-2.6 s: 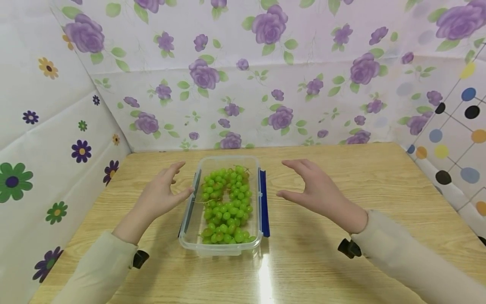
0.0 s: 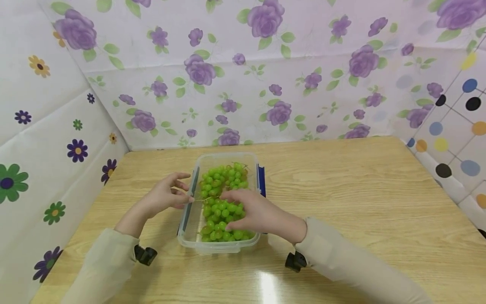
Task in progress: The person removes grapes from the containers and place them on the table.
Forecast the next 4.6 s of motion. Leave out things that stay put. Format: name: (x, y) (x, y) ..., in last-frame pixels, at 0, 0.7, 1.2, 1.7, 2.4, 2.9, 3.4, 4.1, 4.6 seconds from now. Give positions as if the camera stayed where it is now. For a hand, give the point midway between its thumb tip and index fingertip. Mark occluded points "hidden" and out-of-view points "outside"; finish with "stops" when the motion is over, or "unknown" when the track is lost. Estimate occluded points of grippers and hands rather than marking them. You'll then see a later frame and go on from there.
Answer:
right hand: (220, 210) (217, 217) (216, 221) (216, 226) (217, 230) stops

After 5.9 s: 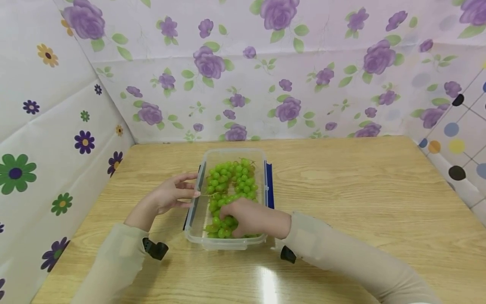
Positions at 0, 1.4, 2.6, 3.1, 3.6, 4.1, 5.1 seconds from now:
bunch of green grapes: (229, 229) (231, 224) (231, 218) (232, 215) (235, 209) (236, 204) (246, 194)
right hand: (224, 226) (225, 222) (224, 212) (224, 207) (230, 199) (233, 194) (247, 185)

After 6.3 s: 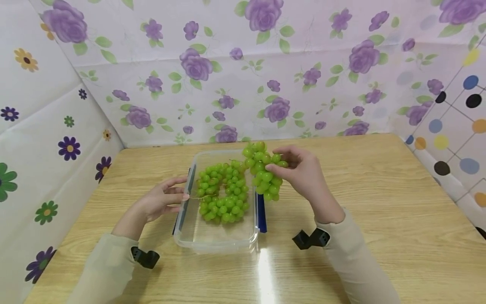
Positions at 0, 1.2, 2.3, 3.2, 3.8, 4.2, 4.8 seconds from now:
bunch of green grapes: (264, 171) (280, 162) (284, 165) (284, 171) (285, 174) stops
right hand: (267, 160) (283, 152) (286, 157) (287, 162) stops

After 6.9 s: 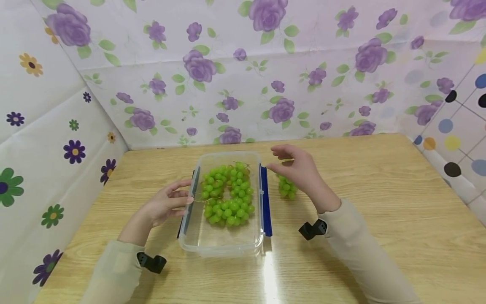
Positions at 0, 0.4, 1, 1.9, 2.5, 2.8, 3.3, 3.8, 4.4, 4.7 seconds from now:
right hand: (266, 158) (255, 166) (238, 178) (221, 197) (215, 205) (213, 207) (215, 213) (217, 213) (220, 214) (222, 214)

